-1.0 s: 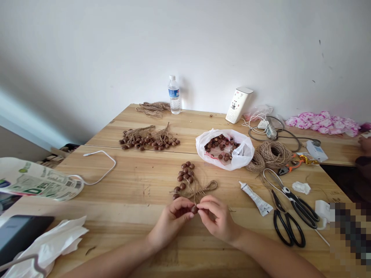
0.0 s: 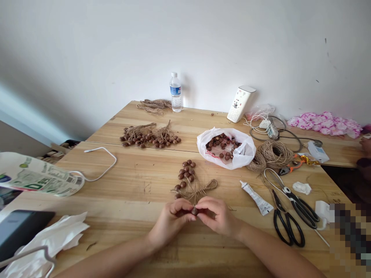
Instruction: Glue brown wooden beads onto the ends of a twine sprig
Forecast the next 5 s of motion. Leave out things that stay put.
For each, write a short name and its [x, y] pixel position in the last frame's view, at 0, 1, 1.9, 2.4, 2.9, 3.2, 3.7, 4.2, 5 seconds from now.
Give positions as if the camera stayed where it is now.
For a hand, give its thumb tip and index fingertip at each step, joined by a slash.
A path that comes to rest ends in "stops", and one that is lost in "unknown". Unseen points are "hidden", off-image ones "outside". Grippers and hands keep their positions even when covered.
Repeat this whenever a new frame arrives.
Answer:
left hand: [196, 217]/[194, 213] [197, 218]/[192, 217] [194, 215]/[187, 196] [195, 221]/[199, 200] [191, 212]/[199, 201] [190, 213]/[198, 202] [191, 213]/[194, 208] [191, 213]/[196, 209] [192, 213]/[201, 206]
right hand: [200, 215]/[194, 209] [197, 215]/[194, 213] [195, 210]/[194, 212] [196, 206]/[197, 213] [197, 210]/[194, 205] stops

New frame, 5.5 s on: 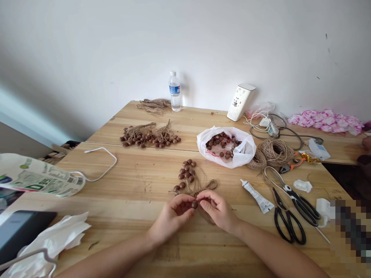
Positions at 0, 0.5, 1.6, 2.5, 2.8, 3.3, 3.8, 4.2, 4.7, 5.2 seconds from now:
left hand: [194, 209]/[196, 200] [194, 205]/[196, 197] [196, 210]/[197, 200] [194, 205]/[197, 201] [197, 211]/[198, 204] [199, 213]/[198, 212] [192, 211]/[192, 209] stops
right hand: [201, 201]/[197, 199] [200, 208]/[196, 198] [201, 207]/[197, 203] [199, 209]/[200, 206] [200, 209]/[198, 208] [200, 208]/[198, 209] [213, 196]/[209, 196] [213, 186]/[211, 187] stops

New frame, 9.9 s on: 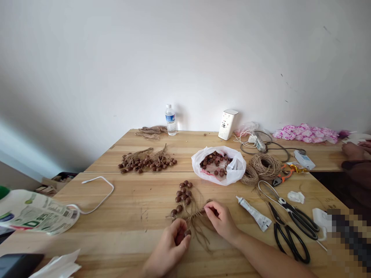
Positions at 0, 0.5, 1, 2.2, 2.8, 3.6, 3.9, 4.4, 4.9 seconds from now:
left hand: [189, 234]/[186, 236] [190, 235]/[186, 236] [190, 235]/[186, 237] [192, 238]/[193, 233] stops
right hand: [207, 208]/[205, 211] [208, 207]/[204, 211] [209, 205]/[203, 210] [205, 194]/[195, 193] [193, 199]/[187, 195] stops

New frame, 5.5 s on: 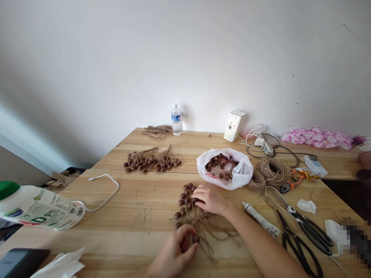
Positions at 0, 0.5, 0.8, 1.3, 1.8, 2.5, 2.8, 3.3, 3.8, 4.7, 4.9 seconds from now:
right hand: [195, 203]/[191, 200] [196, 202]/[194, 199] [198, 200]/[194, 199] [199, 198]/[192, 195] [198, 202]/[195, 199] [199, 202]/[194, 199] [200, 194]/[193, 194] [199, 191]/[191, 184] [197, 192]/[191, 189] [201, 191]/[194, 186] [203, 189]/[194, 182]

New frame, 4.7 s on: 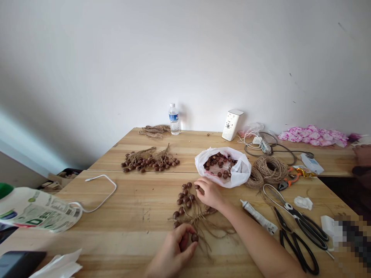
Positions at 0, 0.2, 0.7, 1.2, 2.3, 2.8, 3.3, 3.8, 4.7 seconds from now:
right hand: [200, 189]/[193, 185] [201, 188]/[193, 181] [195, 190]/[191, 188] [195, 191]/[191, 188] [200, 190]/[192, 188] [184, 185]/[186, 185] [191, 180]/[189, 181] [200, 190]/[198, 184] [200, 191]/[198, 187]

